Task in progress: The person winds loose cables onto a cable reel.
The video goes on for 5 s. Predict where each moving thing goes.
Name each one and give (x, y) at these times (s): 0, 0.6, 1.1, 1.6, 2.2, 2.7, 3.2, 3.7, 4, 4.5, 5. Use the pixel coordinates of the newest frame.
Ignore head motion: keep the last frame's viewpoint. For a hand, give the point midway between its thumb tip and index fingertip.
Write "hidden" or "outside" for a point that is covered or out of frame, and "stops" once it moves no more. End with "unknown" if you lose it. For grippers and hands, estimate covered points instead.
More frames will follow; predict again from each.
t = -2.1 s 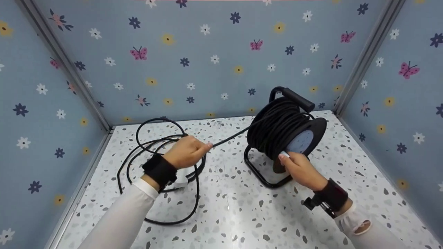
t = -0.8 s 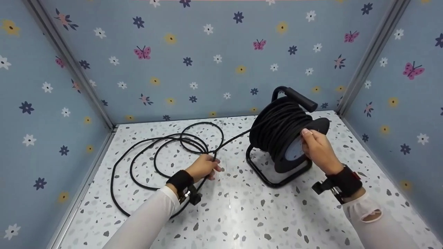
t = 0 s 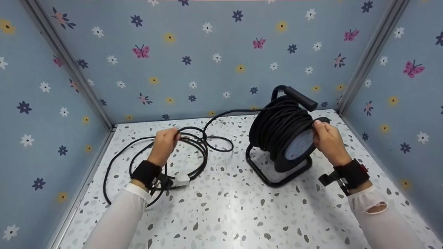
black cable with white plug: (166, 158) (174, 159) (174, 159) (171, 160) (170, 161) (160, 161) (159, 166) (160, 169) (159, 169) (161, 169) (163, 169)
left hand: (173, 132) (150, 141) (162, 153) (203, 124) (215, 136) (196, 128) (200, 149) (206, 174) (199, 173) (215, 169) (229, 161)
right hand: (312, 125) (321, 124) (321, 127) (321, 127) (321, 127) (321, 126) (321, 125) (322, 127) (321, 131) (314, 140) (307, 153)

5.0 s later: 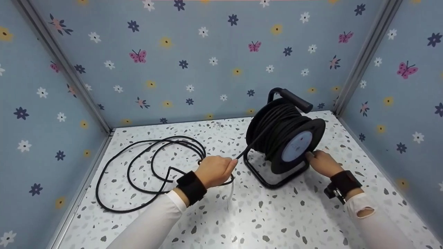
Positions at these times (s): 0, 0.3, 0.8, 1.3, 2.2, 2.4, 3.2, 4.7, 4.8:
black cable with white plug: (161, 172) (162, 172) (167, 172) (166, 172) (175, 175) (174, 178) (174, 179) (164, 181) (164, 181)
left hand: (226, 164) (236, 158) (219, 163) (217, 161) (226, 154) (216, 153) (230, 146) (226, 152) (228, 150)
right hand: (303, 155) (296, 162) (282, 163) (277, 169) (275, 163) (276, 158) (291, 137) (312, 123) (313, 123)

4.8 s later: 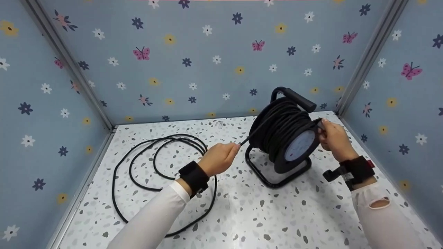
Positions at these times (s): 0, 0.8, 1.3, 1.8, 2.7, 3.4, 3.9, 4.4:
black cable with white plug: (167, 178) (169, 176) (170, 175) (162, 168) (170, 164) (178, 162) (186, 162) (187, 164)
left hand: (230, 149) (248, 140) (227, 158) (192, 169) (217, 161) (245, 143) (231, 142) (187, 168)
right hand: (316, 123) (318, 135) (313, 142) (307, 151) (282, 171) (277, 162) (289, 143) (304, 131)

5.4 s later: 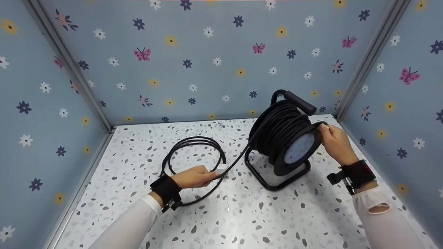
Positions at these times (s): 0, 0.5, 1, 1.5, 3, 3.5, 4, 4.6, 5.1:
black cable with white plug: (195, 169) (197, 171) (209, 174) (214, 174) (225, 177) (233, 178) (232, 175) (191, 153) (156, 158)
left hand: (204, 175) (217, 162) (236, 153) (221, 159) (217, 158) (234, 151) (221, 151) (174, 126) (192, 156)
right hand: (317, 128) (321, 134) (312, 146) (305, 154) (278, 174) (277, 166) (282, 154) (282, 152) (287, 147)

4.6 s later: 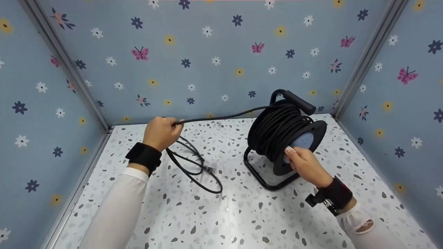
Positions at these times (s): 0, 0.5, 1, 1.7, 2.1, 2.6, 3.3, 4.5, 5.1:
black cable with white plug: (190, 154) (156, 159) (159, 164) (159, 165) (156, 162) stops
left hand: (172, 126) (191, 156) (222, 164) (245, 153) (216, 149) (173, 156) (189, 159) (217, 149) (198, 160)
right hand: (282, 152) (286, 147) (304, 131) (318, 127) (318, 128) (318, 129) (314, 142) (298, 162) (297, 162)

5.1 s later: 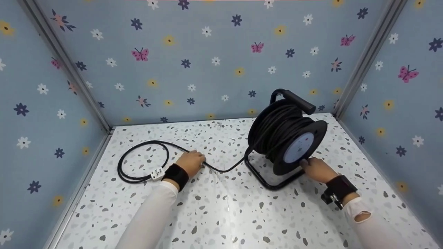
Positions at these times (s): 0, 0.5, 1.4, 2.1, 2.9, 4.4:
black cable with white plug: (159, 160) (155, 166) (147, 176) (153, 181) (158, 180) (194, 202)
left hand: (198, 160) (189, 168) (207, 164) (240, 152) (199, 155) (223, 158)
right hand: (298, 162) (294, 165) (276, 168) (292, 140) (311, 129) (310, 149)

